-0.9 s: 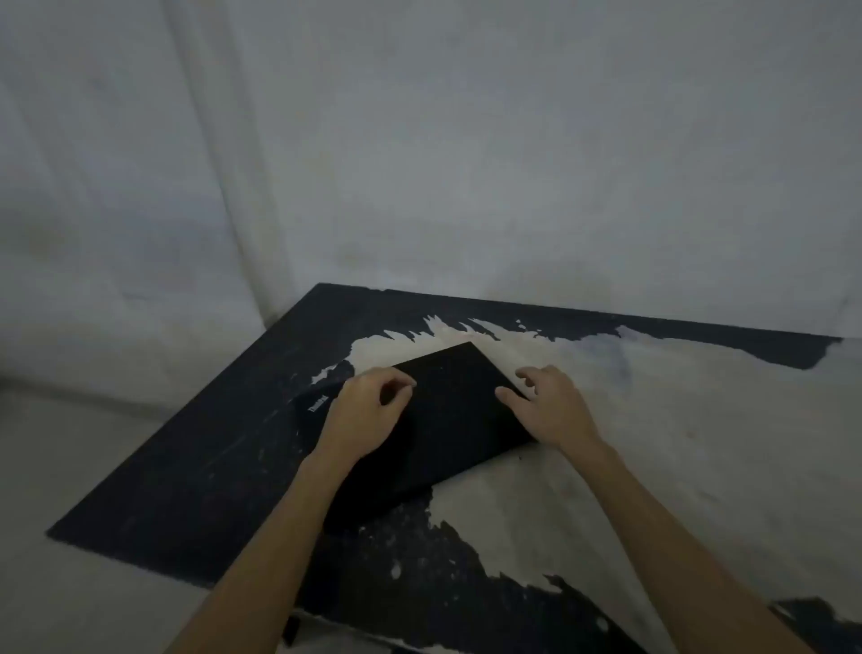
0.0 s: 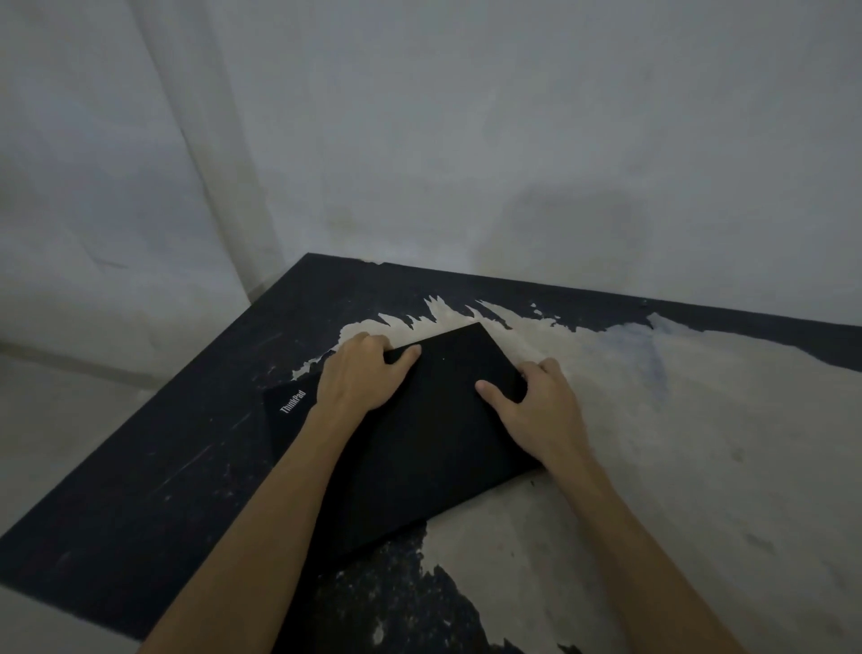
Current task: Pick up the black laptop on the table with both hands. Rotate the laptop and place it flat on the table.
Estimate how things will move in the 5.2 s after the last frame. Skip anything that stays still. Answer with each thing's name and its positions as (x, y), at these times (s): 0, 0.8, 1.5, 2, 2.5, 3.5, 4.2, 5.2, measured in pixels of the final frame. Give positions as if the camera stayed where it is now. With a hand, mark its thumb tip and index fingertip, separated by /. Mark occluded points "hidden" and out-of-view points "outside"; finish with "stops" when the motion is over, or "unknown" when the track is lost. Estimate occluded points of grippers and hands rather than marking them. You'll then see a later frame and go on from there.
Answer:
black ThinkPad laptop: (407, 438) (446, 392) (546, 338) (592, 394) (597, 410) (594, 327) (625, 355) (616, 364)
left hand: (416, 345)/(384, 373) (412, 273)/(391, 332) (470, 262)/(482, 286) (530, 234)/(515, 263) (570, 221)/(551, 279) (466, 267)/(480, 289) (545, 316)/(535, 315) (541, 330)/(527, 327)
right hand: (481, 378)/(515, 368) (540, 311)/(569, 293) (634, 269)/(629, 264) (648, 291)/(625, 283) (639, 297)/(617, 291) (714, 309)/(702, 286) (732, 343)/(719, 341) (705, 354)/(700, 370)

